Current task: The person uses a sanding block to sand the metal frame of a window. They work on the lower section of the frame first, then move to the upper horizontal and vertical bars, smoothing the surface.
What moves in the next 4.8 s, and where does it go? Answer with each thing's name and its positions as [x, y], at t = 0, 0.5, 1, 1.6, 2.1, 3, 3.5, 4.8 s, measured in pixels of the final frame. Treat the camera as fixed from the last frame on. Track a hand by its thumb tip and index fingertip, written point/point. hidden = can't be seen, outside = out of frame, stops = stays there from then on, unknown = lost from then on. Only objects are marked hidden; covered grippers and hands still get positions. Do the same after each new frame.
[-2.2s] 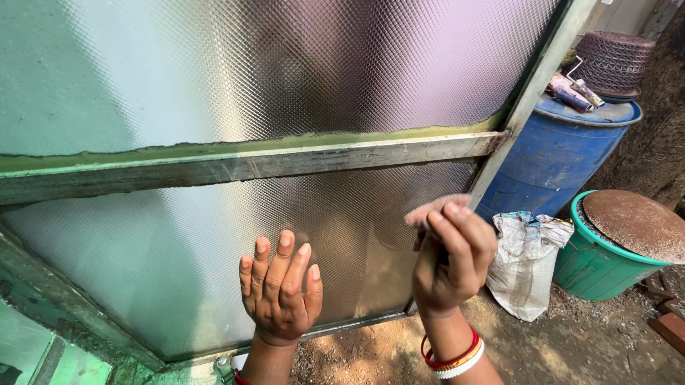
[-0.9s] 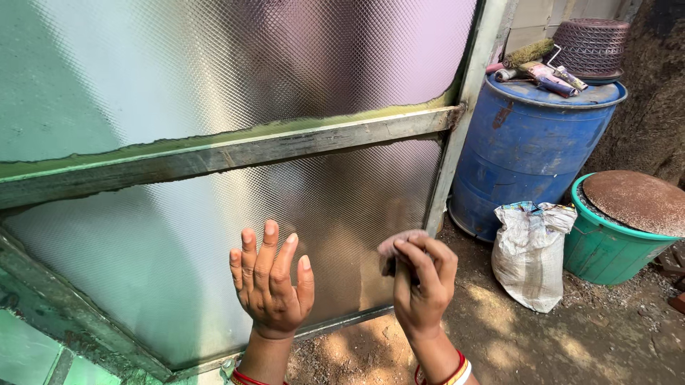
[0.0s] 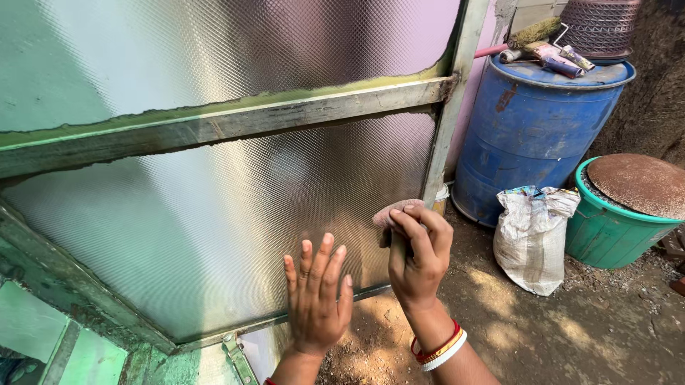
pinkish sanding pad: [395, 215] [391, 259] [383, 235] [380, 205] [371, 251] [351, 238] [338, 229] [386, 272]
left hand: [349, 278]/[340, 249] [351, 278]/[344, 245] [349, 279]/[343, 248] [348, 278]/[342, 248] [347, 279]/[341, 248] [342, 283]/[335, 259] [336, 291]/[323, 265] [339, 287]/[328, 261]
right hand: [398, 224]/[398, 215] [394, 268]/[392, 258] [380, 237]/[378, 233] [384, 216]/[381, 208] [373, 258]/[370, 250] [350, 247]/[348, 236] [336, 237]/[334, 227] [387, 279]/[387, 276]

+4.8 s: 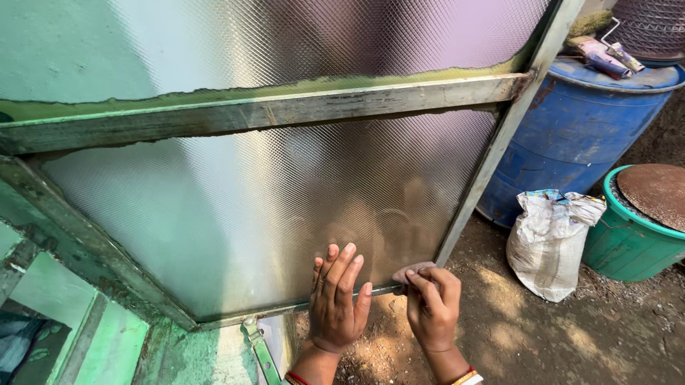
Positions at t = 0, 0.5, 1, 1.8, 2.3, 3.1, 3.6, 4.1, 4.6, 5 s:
pinkish sanding pad: [412, 273] [420, 283] [428, 293] outside hidden hidden hidden hidden hidden hidden
metal-framed textured glass window shutter: [305, 109] [334, 111] [393, 106] hidden hidden hidden hidden hidden hidden hidden
left hand: [366, 284]/[358, 257] [376, 291]/[363, 260] [385, 298]/[378, 266] outside unknown
right hand: [412, 280]/[414, 277] [360, 307]/[359, 294] [427, 301]/[426, 292] [338, 362]/[322, 354] unknown

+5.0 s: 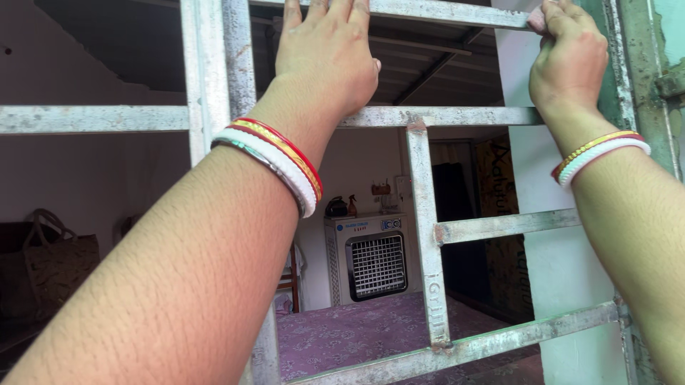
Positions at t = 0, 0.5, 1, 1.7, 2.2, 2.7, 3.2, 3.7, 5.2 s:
pinkish sanding pad: [538, 20] [536, 20] [524, 14] [490, 14] [468, 8] [443, 5] [436, 3] [402, 7] [368, 20]
left hand: [372, 61]/outside [369, 67]/outside [363, 71]/outside [324, 66]/outside [314, 68]/outside [320, 63]/outside [318, 60]/outside [327, 59]/outside [338, 64]/outside
right hand: [555, 31]/[539, 7] [552, 24]/[532, 8] [538, 20]/[520, 5] [501, 29]/outside [484, 24]/outside [465, 17]/outside [459, 15]/outside [427, 25]/outside [399, 38]/[370, 15]

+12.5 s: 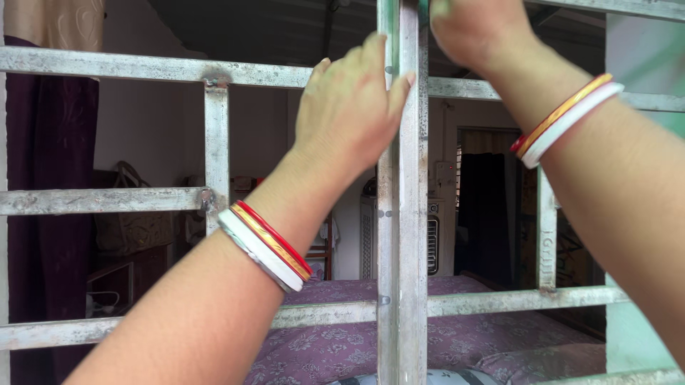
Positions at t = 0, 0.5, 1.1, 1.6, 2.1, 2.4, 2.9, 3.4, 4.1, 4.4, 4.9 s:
pinkish sanding pad: hidden hidden outside [395, 24] [389, 57] [395, 83] [389, 76] [486, 62] [607, 69] [551, 76] [640, 82]
left hand: [407, 74]/[379, 34] [406, 105]/[369, 44] [403, 116]/[364, 52] [395, 124]/[361, 58] [387, 118]/[354, 62] [382, 118]/[351, 65] [371, 114]/[343, 57] [362, 116]/[334, 51] [378, 130]/[391, 63] [400, 129]/[411, 67] [532, 100]/[553, 45]

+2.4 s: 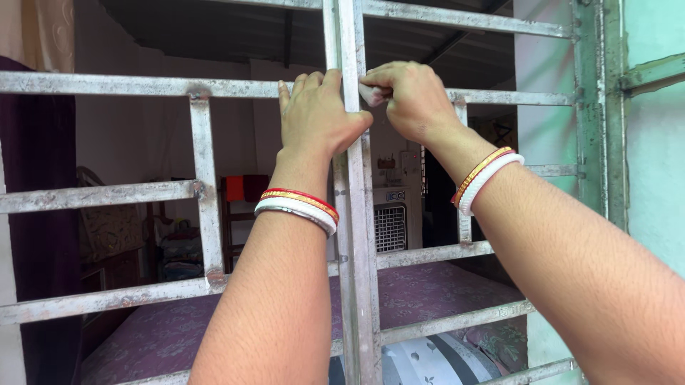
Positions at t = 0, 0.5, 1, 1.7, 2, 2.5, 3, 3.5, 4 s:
pinkish sanding pad: [371, 92] [367, 87] [441, 75] [529, 79] [490, 84] [553, 89] [543, 81] [529, 66] hidden
left hand: [363, 121]/[335, 76] [354, 117]/[329, 71] [347, 119]/[322, 66] [358, 129]/[367, 74] [376, 128]/[383, 77] [476, 105]/[489, 62] [527, 89]/[535, 58] [519, 82]/[516, 79] [514, 75]/[510, 77]
right hand: [391, 94]/[368, 75] [387, 94]/[363, 69] [460, 84]/[441, 64] [536, 86]/[522, 71] [518, 97]/[499, 74] [563, 97]/[550, 81] [552, 93]/[549, 68] [522, 86]/[522, 71] [518, 84]/[519, 77]

